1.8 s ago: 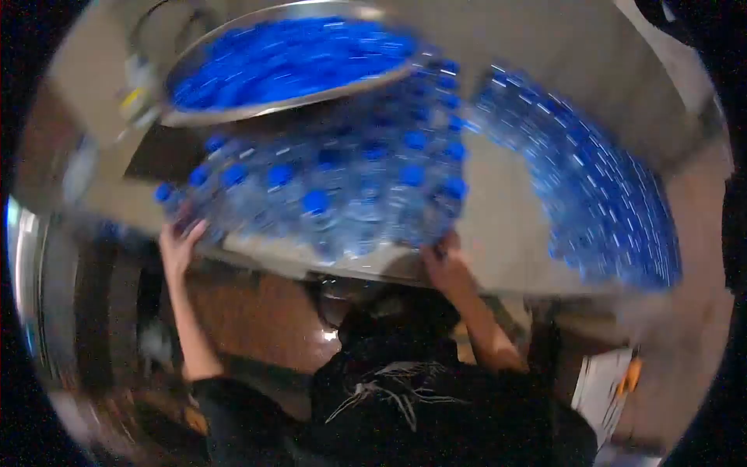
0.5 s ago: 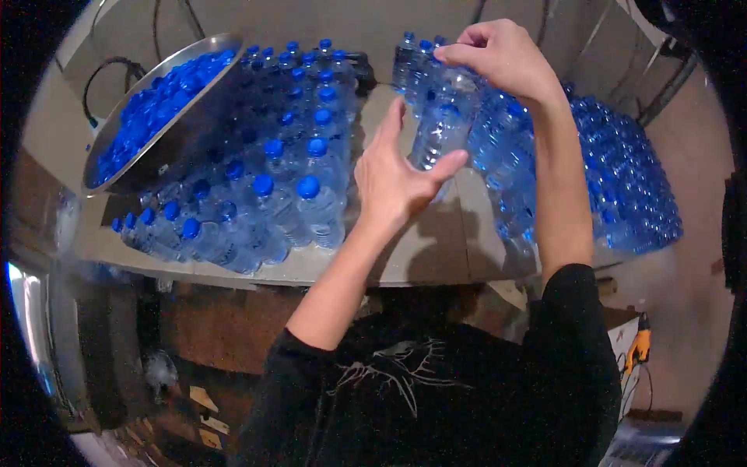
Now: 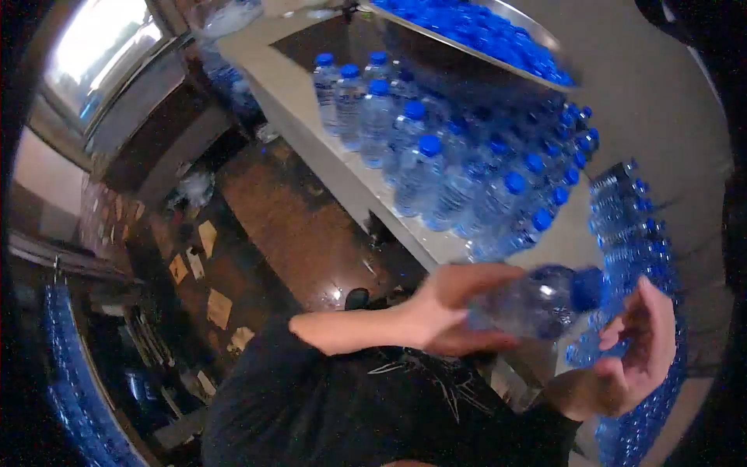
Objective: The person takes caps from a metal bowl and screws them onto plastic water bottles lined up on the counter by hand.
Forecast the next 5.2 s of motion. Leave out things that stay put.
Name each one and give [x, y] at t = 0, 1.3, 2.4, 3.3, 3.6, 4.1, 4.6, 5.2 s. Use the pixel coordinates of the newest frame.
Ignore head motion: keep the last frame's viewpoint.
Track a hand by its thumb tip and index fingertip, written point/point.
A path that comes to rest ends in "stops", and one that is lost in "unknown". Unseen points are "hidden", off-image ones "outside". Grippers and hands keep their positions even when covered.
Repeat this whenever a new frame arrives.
clear water bottle with blue cap: [537, 304] [301, 84] stops
clear water bottle with blue cap: hidden [617, 213] [554, 290] [291, 70] stops
left hand: [504, 344]/[521, 279] [314, 210]/[314, 206] [514, 321]/[533, 232] [301, 82]/[298, 71] [299, 94]/[291, 71] [298, 100]/[284, 79] unknown
right hand: [606, 351]/[636, 296] [630, 195]/[638, 203] [619, 334]/[656, 257] [535, 297]/[546, 272] [531, 278]/[538, 261] [488, 230]/[491, 212] unknown

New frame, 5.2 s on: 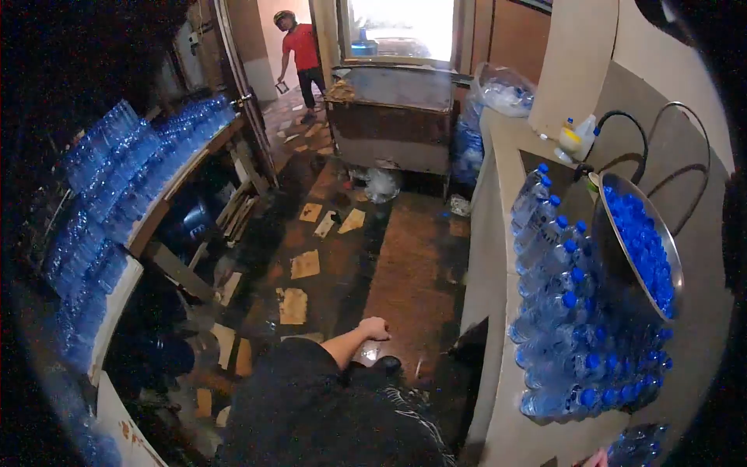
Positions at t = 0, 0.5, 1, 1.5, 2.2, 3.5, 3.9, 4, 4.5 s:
clear water bottle with blue cap: hidden hidden hidden hidden hidden [689, 240] [471, 112] [464, 106] [508, 154]
clear water bottle with blue cap: hidden hidden hidden hidden hidden [675, 318] [472, 130] [459, 123] [479, 175]
left hand: [390, 338]/[384, 333] [385, 325]/[380, 321] [362, 292]/[358, 294] [366, 304]/[361, 306] [400, 334]/[395, 329] [452, 224]/[461, 214] [456, 133]/[479, 100] [451, 140]/[476, 112] [499, 171]/[506, 154]
right hand: [601, 451]/[602, 451] [561, 424]/[564, 429] unknown

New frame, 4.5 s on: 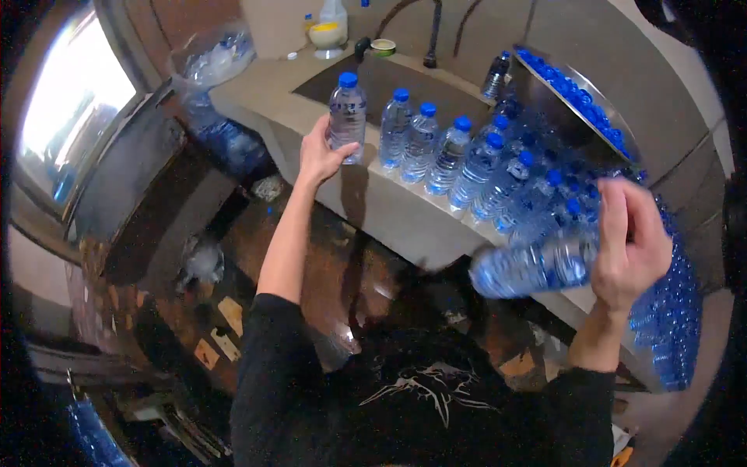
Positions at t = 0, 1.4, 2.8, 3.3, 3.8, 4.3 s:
clear water bottle with blue cap: [347, 119] [371, 117] stops
clear water bottle with blue cap: [540, 265] [328, 109] hidden hidden hidden hidden
clear water bottle with blue cap: hidden hidden [634, 193] [625, 197] [604, 158] [606, 161]
left hand: [354, 148]/[338, 120] [335, 131]/[318, 111] [442, 348]/[438, 345] [434, 334]/[432, 330] [420, 368]/[414, 367] [447, 351]/[433, 353]
right hand: [605, 187]/[604, 185] [488, 268]/[486, 266] [622, 191]/[630, 198] [617, 195]/[621, 192] [596, 169]/[605, 160] [655, 128]/[653, 109]

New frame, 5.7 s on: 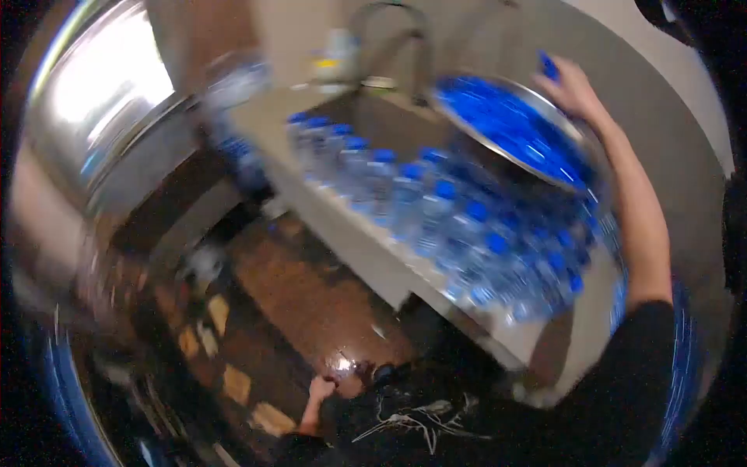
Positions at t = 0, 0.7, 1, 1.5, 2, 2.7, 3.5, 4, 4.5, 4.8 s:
clear water bottle with blue cap: [614, 221] [614, 221] [614, 221] [613, 223] [593, 314] [593, 323] [588, 322] [601, 319] [588, 319] [591, 323]
handful of blue bottle caps: [549, 68] [601, 323] [597, 323] [599, 338] stops
blue bottle cap: hidden hidden hidden hidden [590, 346] [622, 314] [620, 313] [622, 307] hidden hidden
left hand: [337, 379]/[335, 378] [563, 372]/[564, 367] [631, 256]/[627, 240] [630, 230]/[621, 206] [616, 325]/[613, 292] [615, 332]/[619, 312] [609, 330]/[613, 314] [615, 330]/[619, 295] [614, 327]/[617, 303] [613, 336]/[624, 310]
right hand: [540, 77]/[548, 65] [596, 327]/[607, 323] [593, 330]/[611, 321] [592, 351]/[600, 340] [588, 353]/[596, 340] [626, 323]/[625, 308] [625, 318]/[623, 306] [615, 306]/[622, 306] [619, 302]/[622, 309] [621, 305]/[623, 305]

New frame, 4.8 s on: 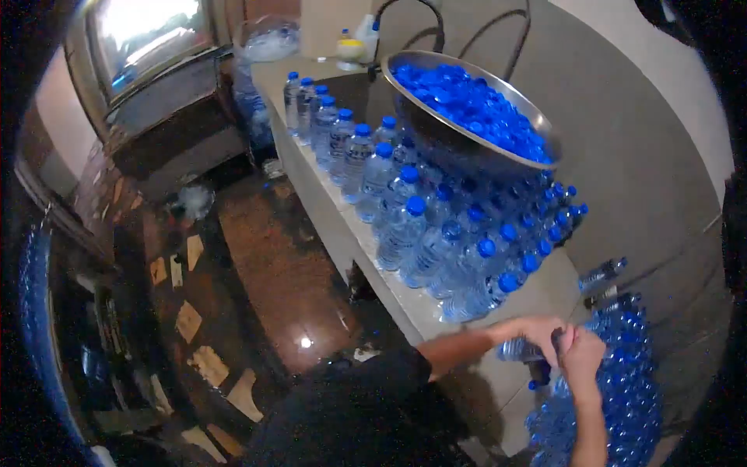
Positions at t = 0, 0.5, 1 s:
left hand: [550, 366]/[572, 341] [551, 372]/[567, 351] [505, 373]/[518, 338]
right hand: [567, 330]/[571, 334] [562, 342]/[573, 343] [562, 345]/[577, 342]

